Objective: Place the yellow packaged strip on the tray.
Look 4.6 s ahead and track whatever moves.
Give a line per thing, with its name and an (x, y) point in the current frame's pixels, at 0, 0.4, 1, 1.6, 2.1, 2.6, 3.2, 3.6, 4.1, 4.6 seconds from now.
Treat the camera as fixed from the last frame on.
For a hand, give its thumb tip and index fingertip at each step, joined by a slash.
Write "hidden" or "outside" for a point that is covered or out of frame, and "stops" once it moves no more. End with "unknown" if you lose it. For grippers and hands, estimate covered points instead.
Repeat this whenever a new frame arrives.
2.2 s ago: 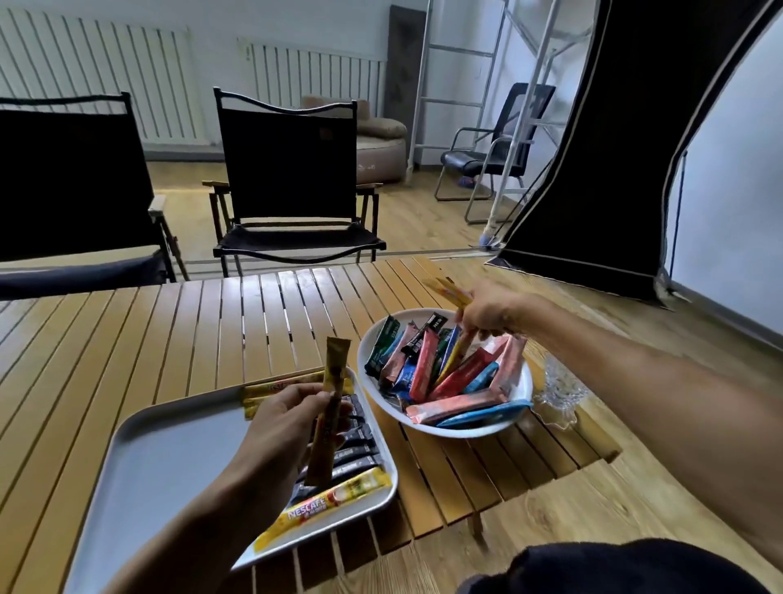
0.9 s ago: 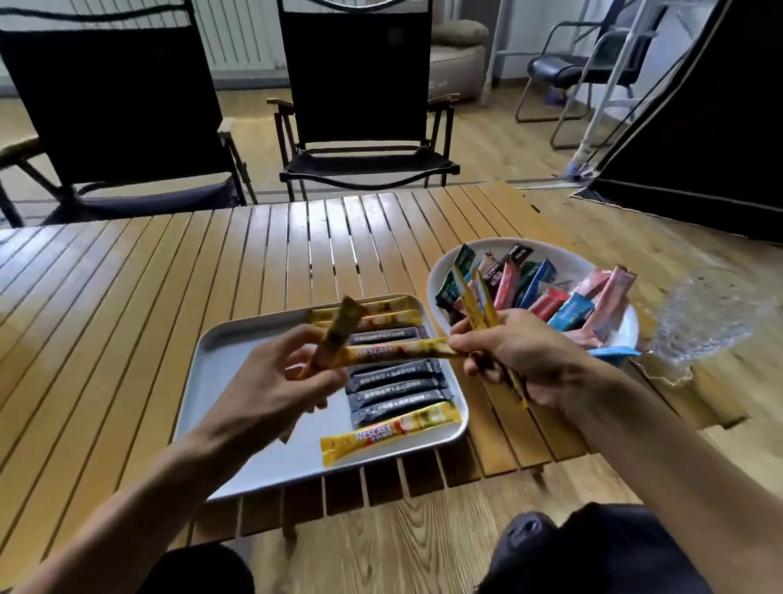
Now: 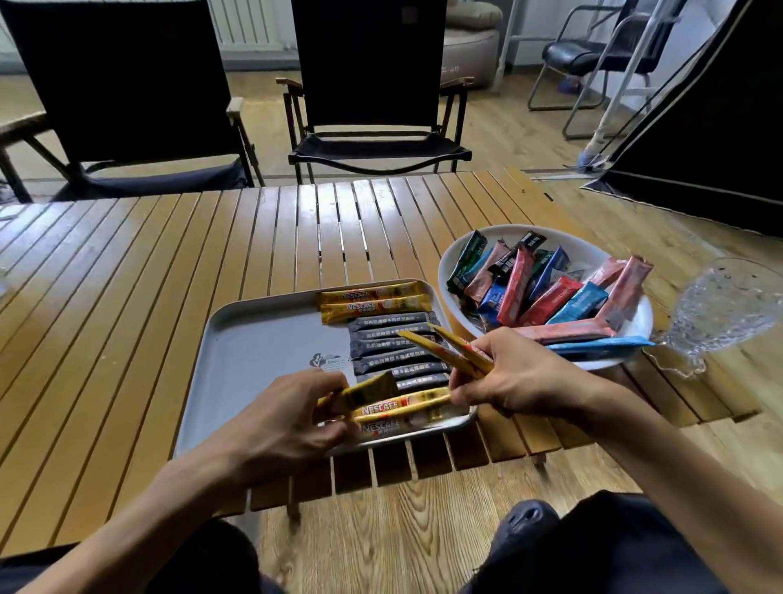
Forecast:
yellow Nescafe stick packet: (355, 396) (361, 396) (416, 387) (418, 388) (421, 391) (398, 399) stops
yellow Nescafe stick packet: (450, 356) (450, 356) (476, 312) (472, 313) (471, 312) (409, 336) (396, 324) (403, 315) (407, 309) (362, 316)
yellow Nescafe stick packet: (471, 353) (471, 352) (495, 313) (491, 315) (489, 314) (441, 336) (489, 325) (478, 305) (487, 307) (412, 326)
left hand: (357, 419)/(352, 410) (369, 407)/(363, 402) (405, 395)/(412, 377) (406, 393)/(401, 387) (406, 408)/(408, 389) (373, 322)/(378, 316) (336, 313)/(329, 309) (378, 325)/(376, 313) (390, 315)/(387, 303) (357, 306)/(363, 301)
right hand: (451, 397)/(450, 395) (447, 391)/(453, 390) (456, 325)/(458, 335) (450, 325)/(454, 336) (448, 327)/(453, 335) (415, 345)/(418, 364) (451, 329)/(441, 323) (456, 314)/(446, 312) (458, 292)/(458, 306) (450, 324)/(434, 322)

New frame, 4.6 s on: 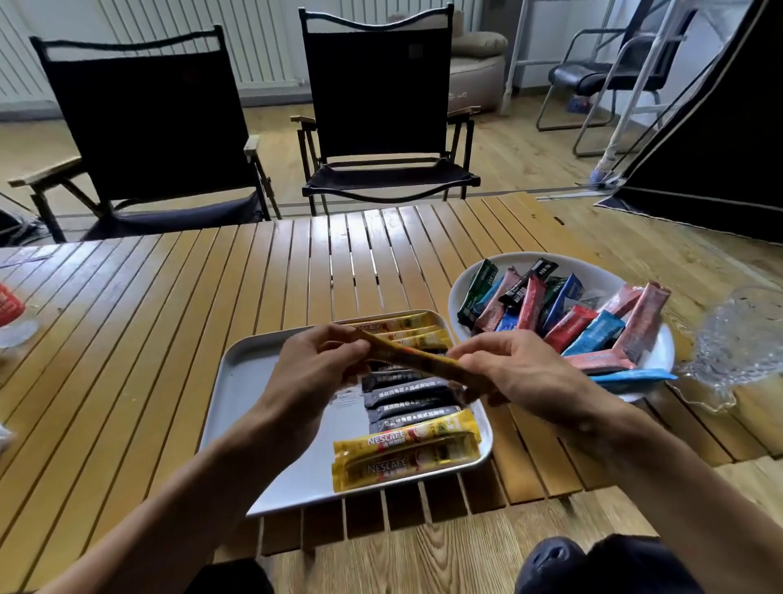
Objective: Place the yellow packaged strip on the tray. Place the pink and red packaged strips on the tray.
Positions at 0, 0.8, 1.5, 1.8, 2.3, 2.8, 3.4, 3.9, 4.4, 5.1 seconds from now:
yellow Nescafe stick packet: (422, 360) (402, 365) stops
pink stick packet: (498, 300) (498, 300) (498, 300) hidden hidden hidden hidden (504, 310) (402, 304) (383, 344)
black stick packet: (527, 282) (527, 282) (527, 282) (527, 282) (527, 282) hidden hidden (493, 270) (321, 299) (301, 328)
red stick packet: (531, 306) (531, 306) (531, 306) (532, 315) (517, 299) (547, 275) (526, 288) (486, 268) (310, 305) (288, 337)
pink stick packet: (642, 321) (642, 321) (642, 321) (642, 321) (642, 321) (634, 323) (625, 325) (632, 253) (482, 319) (449, 349)
light blue stick packet: (626, 377) (626, 377) (626, 377) (586, 382) (691, 351) (638, 295) (653, 310) (662, 268) (508, 319) (458, 342)
pink stick packet: (596, 361) (596, 361) (596, 361) (573, 366) (663, 270) (645, 269) (663, 253) (721, 212) (523, 259) (452, 285)
left hand: (366, 345)/(372, 339) (365, 356)/(362, 359) (486, 319)/(478, 319) (541, 301)/(519, 300) (515, 294)/(513, 295) (544, 296)/(529, 280) (528, 312)/(504, 290) (507, 292)/(498, 305) (345, 305)/(344, 326) (343, 325)/(349, 339)
right hand: (460, 362)/(443, 359) (498, 337)/(485, 324) (572, 286)/(554, 271) (592, 381)/(565, 360) (613, 308)/(612, 303) (620, 303)/(663, 283) (609, 269)/(623, 285) (599, 229)/(600, 243) (458, 278)/(452, 280) (443, 351)/(432, 346)

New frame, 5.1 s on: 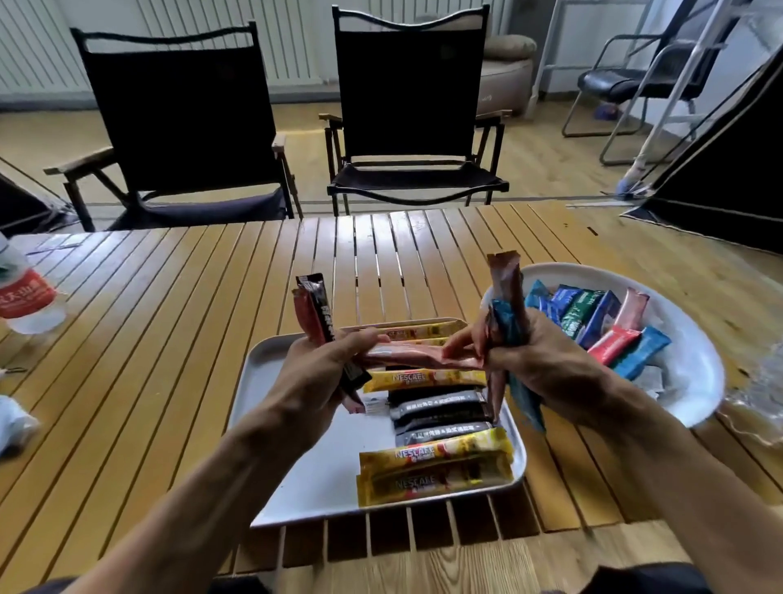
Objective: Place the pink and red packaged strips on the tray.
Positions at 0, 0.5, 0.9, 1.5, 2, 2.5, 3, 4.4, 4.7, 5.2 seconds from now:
pink stick packet: (418, 355) (430, 350) (437, 329) (434, 336) (431, 338) (424, 341) stops
black stick packet: (333, 333) (335, 324) (337, 289) (380, 287) (448, 337) (431, 338) (420, 340) (434, 375) stops
red stick packet: (322, 343) (326, 339) (334, 312) (378, 307) (443, 367) (351, 359) (337, 347) (432, 348) (433, 349) (437, 361)
pink stick packet: (495, 367) (510, 373) (515, 352) (541, 348) (513, 371) (510, 369) (529, 358) (516, 376) stops
light blue stick packet: (515, 364) (531, 367) (532, 346) (560, 344) (532, 364) (530, 363) (546, 354) (531, 367) stops
pink stick packet: (510, 301) (526, 296) (537, 280) (568, 276) (526, 292) (533, 296) (552, 291) (523, 299) (523, 301) (532, 302)
left hand: (376, 332)/(381, 346) (381, 329)/(387, 351) (375, 315)/(370, 337) (386, 316)/(367, 315) (448, 383)/(448, 335) (400, 344)/(404, 356) (367, 338)/(373, 352) (408, 359)/(405, 361) (396, 352)/(399, 356) (390, 355)/(383, 333)
right hand: (480, 365)/(473, 361) (476, 341)/(484, 346) (486, 313)/(489, 316) (511, 309)/(509, 316) (469, 318)/(475, 333) (478, 327)/(485, 320) (503, 314)/(500, 320) (474, 340)/(481, 342) (474, 333)/(480, 336) (485, 346)/(489, 337)

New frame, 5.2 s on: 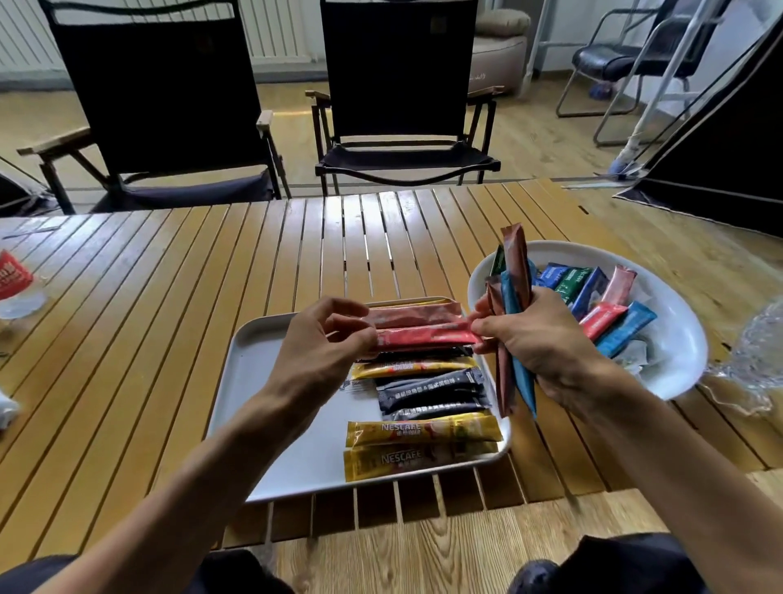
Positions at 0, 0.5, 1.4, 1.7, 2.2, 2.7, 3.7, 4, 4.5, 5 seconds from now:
red stick packet: (422, 336) (436, 377) (428, 383) stops
pink stick packet: (500, 350) (515, 352) (471, 338) (470, 336) (434, 312) (427, 306) (437, 382) (435, 405) (440, 400) (456, 396)
light blue stick packet: (519, 343) (528, 344) (469, 332) (459, 321) (531, 336) (537, 369) (553, 394) (555, 404) (558, 381) (535, 326)
pink stick packet: (519, 276) (522, 278) (538, 277) (546, 270) (577, 256) (519, 277) (504, 315) (493, 344) (539, 295) (569, 301)
left hand: (377, 332)/(369, 310) (406, 369)/(409, 351) (406, 327)/(421, 344) (443, 360)/(420, 334) (381, 330)/(371, 320) (382, 332)/(371, 318) (395, 390)/(400, 378) (406, 411)/(407, 396) (436, 425)/(438, 395) (443, 419)/(467, 394)
right hand: (472, 322)/(476, 312) (484, 317)/(488, 313) (483, 282)/(478, 307) (484, 280)/(477, 298) (532, 251)/(516, 279) (476, 313)/(476, 323) (476, 365)/(481, 372) (470, 386)/(485, 387) (499, 308)/(506, 334) (562, 257)/(549, 295)

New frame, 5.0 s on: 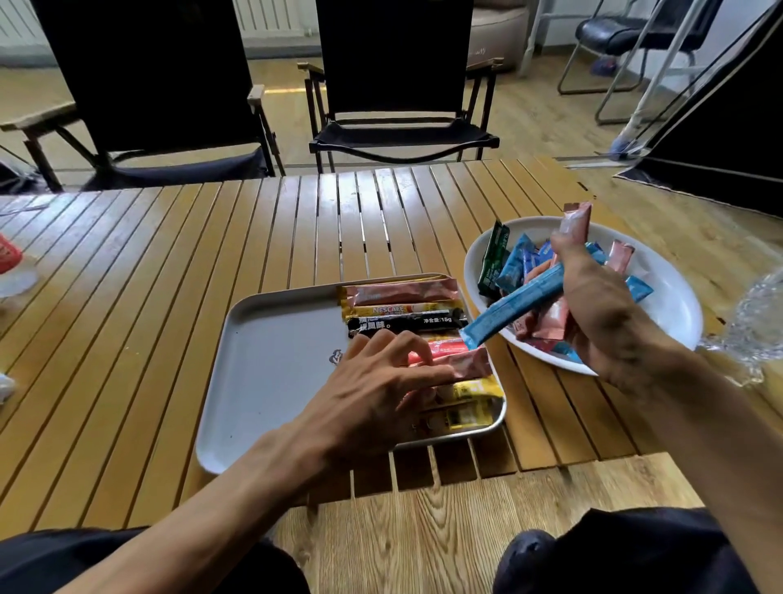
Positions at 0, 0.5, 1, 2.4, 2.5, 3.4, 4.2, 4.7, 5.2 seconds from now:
pink stick packet: (450, 367) (432, 374) stops
light blue stick packet: (530, 298) (483, 307) (414, 310) (423, 309) (429, 318) (430, 328) stops
pink stick packet: (564, 272) (543, 268) (518, 282) (517, 255) (538, 255) (507, 278) (418, 275) (408, 300) (430, 295)
left hand: (437, 391)/(461, 366) (423, 333)/(430, 326) (370, 317)/(368, 293) (412, 333)/(418, 305) (416, 337)/(424, 311) (427, 327)/(428, 303) (375, 266)/(381, 276) (386, 298)/(357, 299) (422, 324)/(428, 288)
right hand: (558, 227)/(545, 267) (506, 249)/(497, 287) (465, 306)/(465, 301) (486, 270)/(485, 287) (505, 259)/(502, 279) (498, 250)/(478, 267) (488, 255)/(485, 261) (501, 259)/(499, 260) (568, 271)/(556, 265)

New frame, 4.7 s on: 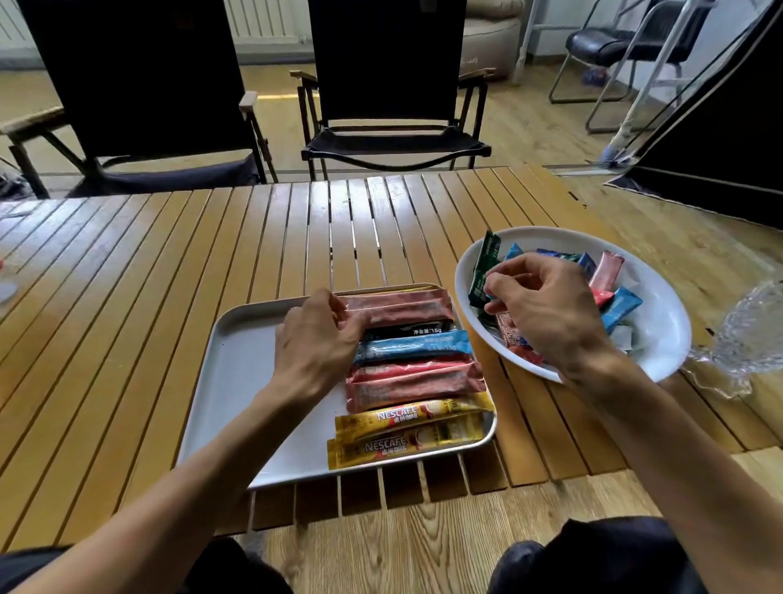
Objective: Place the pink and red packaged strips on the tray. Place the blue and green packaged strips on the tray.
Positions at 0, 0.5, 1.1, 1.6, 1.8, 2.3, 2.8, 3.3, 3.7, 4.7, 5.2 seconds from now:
pink stick packet: (398, 314) (420, 309) (401, 309) stops
green and teal stick packets: (489, 266) (489, 266) (544, 244) (557, 225) (544, 208) (554, 224) (388, 293) (370, 303) (328, 300) (356, 337) (370, 358)
red and teal stick packets: (613, 306) (613, 306) (596, 324) (623, 308) (725, 209) (630, 258) (581, 254) (463, 299) (505, 287) (464, 321) (448, 331)
dark blue stick packet: hidden (526, 301) (526, 301) (526, 301) (526, 301) (526, 301) (533, 254) (440, 250) (431, 301) (415, 361) (422, 363)
left hand: (376, 310)/(347, 310) (413, 336)/(419, 300) (520, 269)/(501, 274) (510, 262)/(514, 255) (516, 259)/(509, 241) (523, 251)/(532, 266) (395, 302)/(401, 307) (423, 325)/(415, 342) (370, 327)/(368, 335) (381, 357)/(374, 344) (403, 373)/(391, 375)
right hand: (491, 272)/(489, 272) (559, 283)/(547, 277) (587, 274)/(611, 285) (642, 242)/(650, 231) (669, 194)/(680, 174) (581, 266)/(590, 261) (520, 250)/(526, 266) (430, 268)/(426, 270) (464, 267)/(467, 273) (443, 335)/(451, 315) (417, 329)/(417, 330)

